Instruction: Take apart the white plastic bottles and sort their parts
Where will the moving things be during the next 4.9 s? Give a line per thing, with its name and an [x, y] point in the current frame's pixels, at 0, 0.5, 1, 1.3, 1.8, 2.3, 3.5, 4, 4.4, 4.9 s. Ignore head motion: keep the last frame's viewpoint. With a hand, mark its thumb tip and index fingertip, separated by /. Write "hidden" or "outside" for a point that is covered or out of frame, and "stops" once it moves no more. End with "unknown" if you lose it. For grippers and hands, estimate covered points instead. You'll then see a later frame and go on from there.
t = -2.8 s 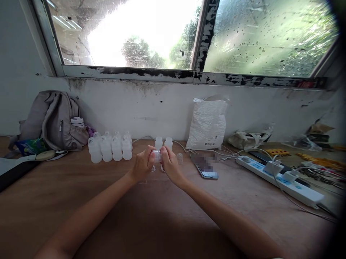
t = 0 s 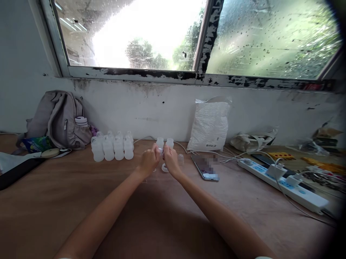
clear dome bottle cap: [162, 152] [168, 146] [162, 174] [160, 177] stops
white screw collar ring: [159, 152] [165, 146] [159, 174] [158, 177] stops
left hand: [159, 147]/[161, 150] [163, 146]/[165, 151] [156, 176]/[159, 177] [155, 178]/[158, 178] [155, 178]/[155, 179] [154, 179]/[156, 180] [156, 179]/[159, 181] [157, 181]/[159, 183] stops
right hand: [166, 144]/[165, 153] [173, 140]/[171, 148] [163, 169]/[161, 176] [161, 173]/[158, 177] [160, 175]/[158, 180] [160, 175]/[161, 184] [160, 176]/[157, 167] [158, 181]/[157, 171] stops

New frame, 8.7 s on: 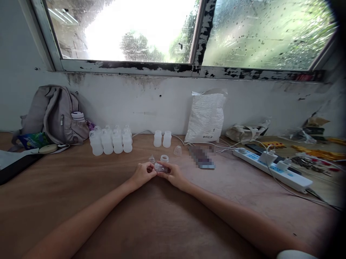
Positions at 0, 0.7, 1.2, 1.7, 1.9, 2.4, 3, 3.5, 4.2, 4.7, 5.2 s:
left hand: [155, 171]/[157, 171] [157, 166]/[159, 168] [155, 168]/[157, 170] [156, 171]/[157, 170] [156, 170]/[157, 170] [157, 165]/[158, 168] [158, 167]/[158, 169] [157, 164]/[158, 167] [159, 164]/[160, 168] [159, 165]/[159, 159] [159, 171]/[156, 164]
right hand: [158, 174]/[157, 163] [159, 167]/[158, 160] [158, 171]/[157, 161] [158, 172]/[157, 162] [158, 172]/[157, 162] [160, 169]/[157, 160] [160, 166]/[158, 161] [161, 168]/[159, 160] [162, 165]/[161, 158] [161, 168]/[160, 159] [160, 169]/[157, 163]

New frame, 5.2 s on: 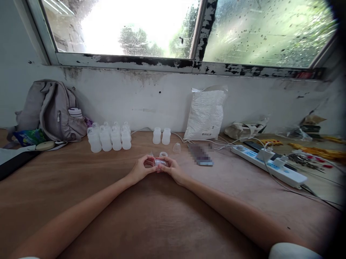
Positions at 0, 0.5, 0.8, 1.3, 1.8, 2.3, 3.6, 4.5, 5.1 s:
clear dome bottle cap: [161, 163] [164, 161] [172, 153] [186, 149] stops
right hand: [159, 166]/[156, 160] [162, 163]/[161, 155] [167, 156]/[171, 149] [185, 153]/[187, 146] [167, 154]/[165, 153] [159, 163]/[159, 161] [159, 167]/[158, 163] [158, 169]/[157, 170] [156, 167]/[158, 166]

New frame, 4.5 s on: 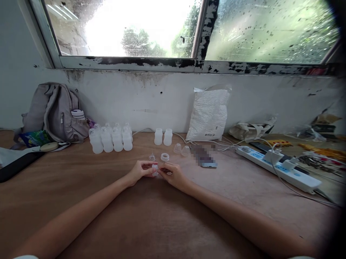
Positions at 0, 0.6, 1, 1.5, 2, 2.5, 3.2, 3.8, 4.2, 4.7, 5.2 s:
white screw collar ring: [155, 170] [155, 169] [153, 166] [155, 169] [154, 165] [158, 162] [172, 157] [170, 158] [170, 159] [170, 158] [164, 159]
clear silicone nipple: [156, 170] [155, 169] [153, 166] [154, 169] [153, 166] [154, 164] [146, 156] [145, 157] stops
left hand: [157, 170]/[158, 163] [157, 168]/[155, 161] [154, 160]/[154, 160] [156, 162]/[157, 163] [155, 160]/[157, 160] [156, 165]/[156, 161] [148, 158]/[148, 155] [147, 159]/[147, 156] [146, 158]/[146, 156] [147, 160]/[145, 153] [125, 134]/[124, 124]
right hand: [158, 170]/[158, 172] [157, 168]/[159, 168] [158, 169]/[157, 164] [159, 170]/[158, 170] [157, 172]/[157, 160] [159, 167]/[160, 156] [175, 161]/[172, 153] [172, 161]/[167, 155] stops

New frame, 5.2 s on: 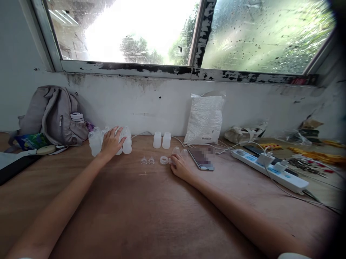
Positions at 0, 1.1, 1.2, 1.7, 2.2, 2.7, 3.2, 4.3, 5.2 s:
clear dome bottle cap: [184, 153] [174, 144] [162, 142] [122, 157] [131, 159] stops
clear dome bottle cap: [176, 150] [171, 145] [158, 142] [118, 156] [122, 159] stops
white baby bottle with cap: [127, 144] [127, 144] [127, 144] [127, 144] [126, 143] [146, 140] [151, 172] [156, 196] [156, 196]
left hand: [126, 137]/[124, 128] [132, 147]/[135, 143] [131, 149]/[133, 143] [117, 155]/[118, 149] [128, 136]/[125, 128] [141, 129]/[139, 127] [151, 154]/[147, 158] [149, 209]/[146, 203] [150, 211]/[149, 204]
right hand: [172, 164]/[167, 158] [169, 148]/[171, 141] [157, 149]/[157, 140] [121, 165]/[121, 150] [142, 152]/[140, 143] [143, 146]/[143, 138] [145, 180]/[144, 174] [166, 209]/[162, 193] [166, 209]/[159, 193]

